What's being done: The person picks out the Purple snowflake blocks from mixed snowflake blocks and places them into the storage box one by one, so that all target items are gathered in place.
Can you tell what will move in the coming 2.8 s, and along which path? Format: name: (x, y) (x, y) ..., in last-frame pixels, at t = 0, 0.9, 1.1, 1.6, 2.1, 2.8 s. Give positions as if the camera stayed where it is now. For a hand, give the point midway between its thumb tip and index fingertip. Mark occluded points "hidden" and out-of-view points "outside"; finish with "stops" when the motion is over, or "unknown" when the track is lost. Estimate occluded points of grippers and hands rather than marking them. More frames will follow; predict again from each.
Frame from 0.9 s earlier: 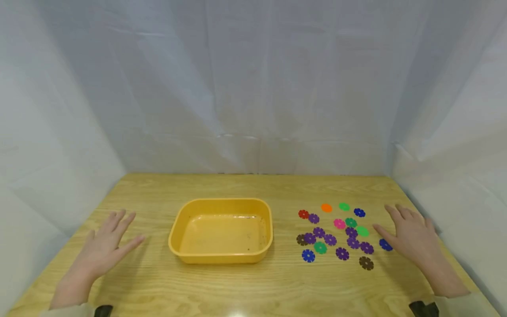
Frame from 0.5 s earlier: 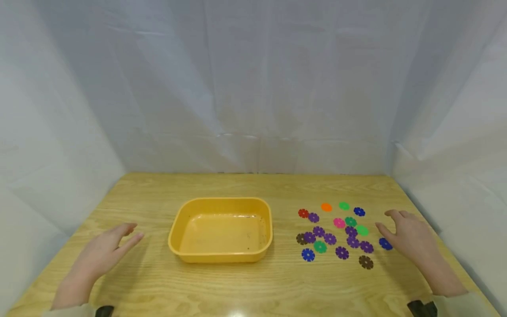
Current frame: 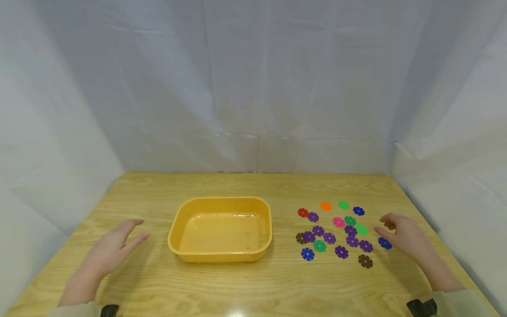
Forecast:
purple snowflake block: (366, 246) (366, 246) (365, 246) (365, 244) (366, 245) (339, 233)
left hand: (144, 224) (174, 224) (178, 226) unknown
right hand: (365, 223) (358, 240) (356, 243) (355, 244) (357, 240) (333, 229)

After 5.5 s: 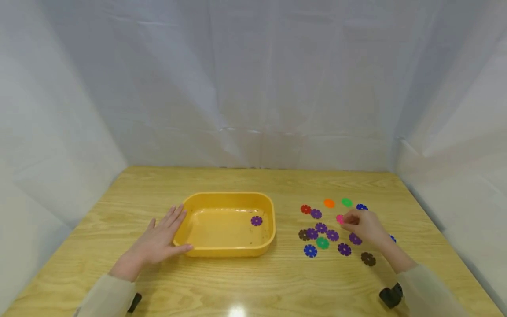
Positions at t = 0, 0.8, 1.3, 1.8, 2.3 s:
right hand: (332, 221) (350, 235) stops

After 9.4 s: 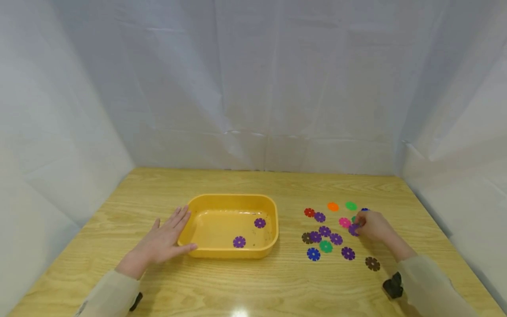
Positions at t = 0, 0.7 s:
purple snowflake block: (354, 230) (332, 218)
right hand: (346, 227) (326, 213)

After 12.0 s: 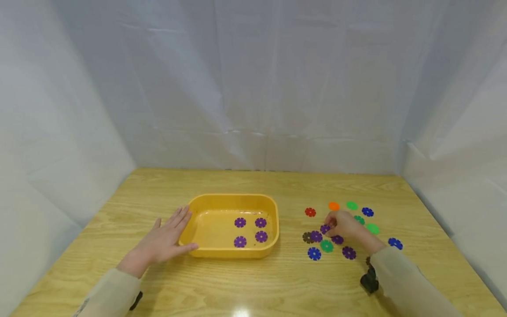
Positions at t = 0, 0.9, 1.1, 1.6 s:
purple snowflake block: (325, 229) (324, 226) (320, 223) (303, 216)
right hand: (316, 227) (317, 222) (315, 219) (299, 213)

